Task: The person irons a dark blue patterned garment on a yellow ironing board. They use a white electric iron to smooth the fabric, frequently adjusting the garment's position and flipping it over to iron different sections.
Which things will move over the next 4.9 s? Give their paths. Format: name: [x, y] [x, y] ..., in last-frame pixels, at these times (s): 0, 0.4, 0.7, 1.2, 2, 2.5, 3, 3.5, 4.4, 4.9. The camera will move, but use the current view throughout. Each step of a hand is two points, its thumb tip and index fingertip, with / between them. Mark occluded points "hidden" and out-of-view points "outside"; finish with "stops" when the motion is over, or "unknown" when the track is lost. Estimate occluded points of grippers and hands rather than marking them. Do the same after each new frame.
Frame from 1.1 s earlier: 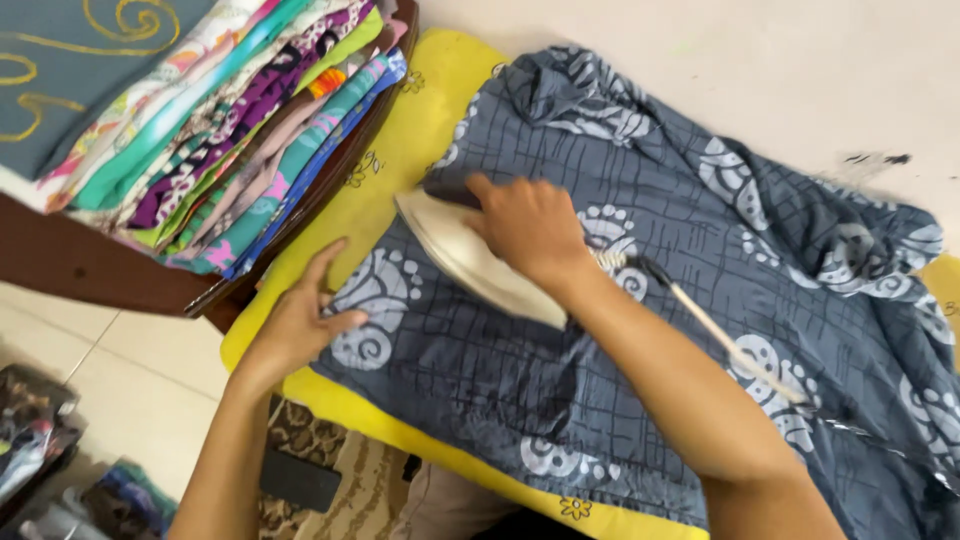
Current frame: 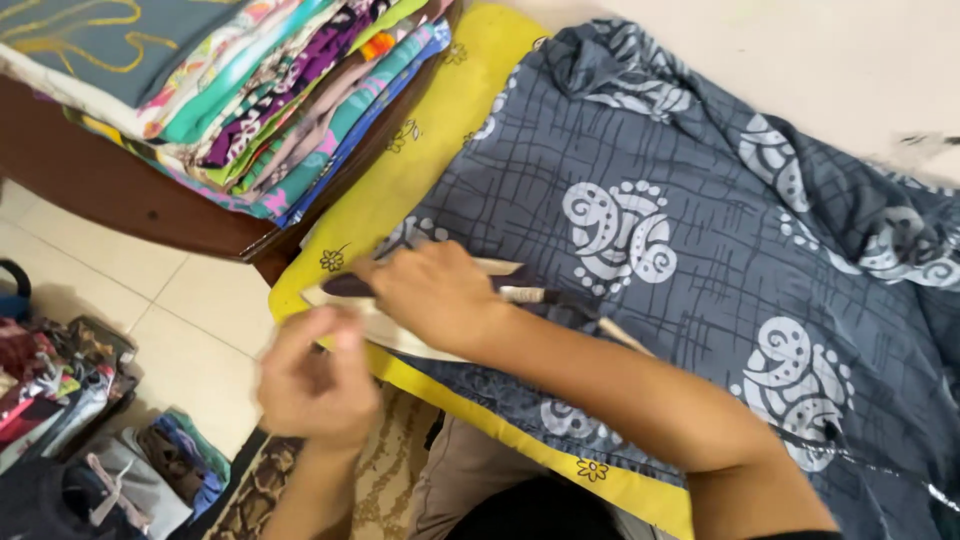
white electric iron: [413, 307] [698, 197] [629, 351] [749, 449] [857, 477] [742, 199] [789, 403] [792, 329] [532, 207] [475, 275]
left hand: [348, 321]/[326, 310] [455, 289]/[433, 241] [445, 285]/[426, 237] [428, 279]/[418, 229] [462, 321]/[444, 250] [508, 345]/[481, 275] [506, 346]/[482, 274] [480, 325]/[456, 264] [423, 292]/[379, 244] [338, 302]/[311, 246]
right hand: [393, 285]/[386, 258] [683, 178]/[705, 152] [643, 351]/[646, 321] [739, 453]/[758, 435] [837, 461]/[907, 473] [716, 169]/[782, 169] [785, 389]/[835, 405] [787, 298]/[832, 324] [498, 187]/[544, 170] [435, 266]/[471, 242]

